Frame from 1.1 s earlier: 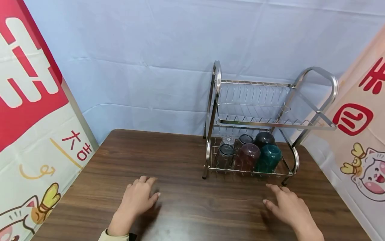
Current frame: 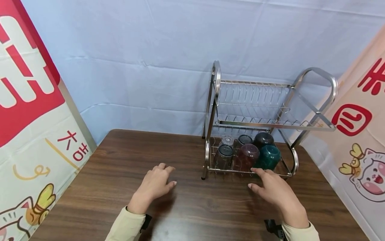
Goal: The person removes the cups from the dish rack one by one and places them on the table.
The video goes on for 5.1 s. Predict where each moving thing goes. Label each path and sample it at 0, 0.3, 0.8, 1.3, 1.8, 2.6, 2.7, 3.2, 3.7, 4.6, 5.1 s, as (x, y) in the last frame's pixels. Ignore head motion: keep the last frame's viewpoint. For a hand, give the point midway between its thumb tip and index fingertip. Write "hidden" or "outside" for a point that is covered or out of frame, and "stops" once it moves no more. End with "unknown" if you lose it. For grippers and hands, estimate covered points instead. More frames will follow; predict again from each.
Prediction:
smoky gray glass: (224, 156) (224, 156) (224, 156) (224, 156) (224, 156) (220, 156) (219, 156) (220, 157) (221, 153) (224, 161) (218, 169)
left hand: (180, 176) (184, 175) (189, 175) (194, 175) (197, 175) (198, 174) (197, 174) (197, 173) (197, 168) (199, 173) (201, 174)
right hand: (254, 177) (249, 173) (240, 167) (234, 161) (229, 155) (222, 152) (222, 152) (224, 151) (226, 148) (228, 159) (226, 167)

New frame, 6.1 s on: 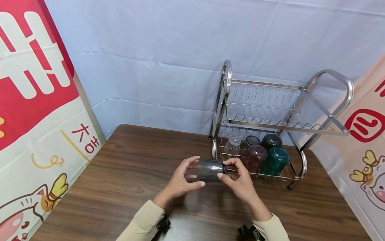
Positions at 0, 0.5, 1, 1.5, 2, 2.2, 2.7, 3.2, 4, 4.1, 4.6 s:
smoky gray glass: (210, 171) (206, 171) (204, 172) (200, 166) (195, 160) (193, 157) (192, 155) (190, 151) (192, 144) stops
left hand: (206, 169) (203, 169) (204, 169) (203, 162) (201, 155) (200, 153) (198, 151) (198, 148) (200, 141) stops
right hand: (226, 169) (221, 170) (220, 170) (222, 171) (223, 166) (224, 163) (226, 158) (228, 152) (227, 145) (228, 145) (230, 141)

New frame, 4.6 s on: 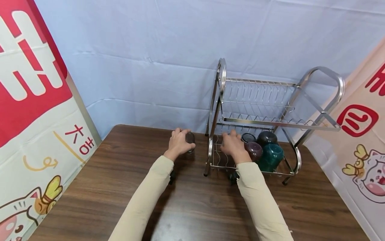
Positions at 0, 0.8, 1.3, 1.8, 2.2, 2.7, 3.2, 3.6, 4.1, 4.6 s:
small clear glass: hidden (226, 143) (226, 143) (224, 144) (224, 149) (225, 151) (226, 154) (226, 158) (225, 163) (222, 166)
left hand: (197, 137) (197, 137) (198, 136) (197, 138) (193, 146) (193, 151) (195, 157) (197, 162) (199, 166) (202, 170)
right hand: (226, 139) (229, 141) (228, 141) (228, 141) (229, 145) (231, 147) (233, 150) (232, 154) (233, 160) (230, 166)

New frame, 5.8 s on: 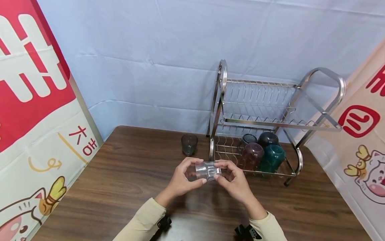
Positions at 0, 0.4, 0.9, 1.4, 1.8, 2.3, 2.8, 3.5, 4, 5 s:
small clear glass: (208, 171) (205, 170) (197, 164) (187, 159) (180, 156) (176, 153) (174, 151) (174, 148) (173, 144) (172, 143)
left hand: (208, 171) (205, 169) (197, 162) (189, 157) (186, 154) (182, 150) (181, 149) (181, 145) (181, 141) (181, 139)
right hand: (219, 171) (217, 171) (221, 172) (230, 172) (236, 168) (242, 162) (246, 159) (251, 153) stops

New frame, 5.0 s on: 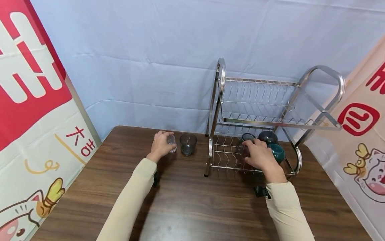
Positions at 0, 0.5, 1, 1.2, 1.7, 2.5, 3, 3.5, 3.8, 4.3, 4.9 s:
translucent pink tumbler: (247, 155) (246, 155) (246, 151) (245, 151) (243, 151) (243, 156) (238, 159) (233, 162) (228, 167) (223, 171) (215, 170)
left hand: (179, 139) (182, 140) (182, 139) (181, 139) (184, 146) (188, 155) (191, 161) (196, 165) (200, 166) (204, 170) (205, 171)
right hand: (249, 150) (249, 151) (251, 149) (251, 148) (250, 147) (248, 153) (244, 156) (240, 161) (235, 167) (231, 171) (228, 170)

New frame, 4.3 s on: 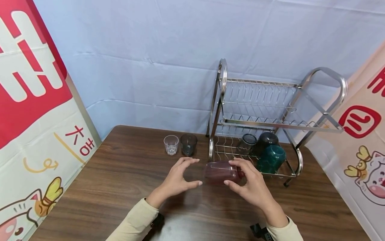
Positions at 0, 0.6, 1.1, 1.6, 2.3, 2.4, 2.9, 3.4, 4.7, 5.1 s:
translucent pink tumbler: (224, 173) (215, 172) (211, 172) (203, 173) (183, 169) (181, 168) (175, 165) (170, 163) (158, 153) (155, 151)
left hand: (205, 171) (205, 172) (203, 172) (200, 172) (187, 164) (185, 164) (181, 161) (177, 159) (165, 150) (162, 147)
right hand: (232, 173) (229, 171) (226, 171) (226, 175) (234, 172) (235, 171) (238, 167) (240, 162) (244, 152) (244, 149)

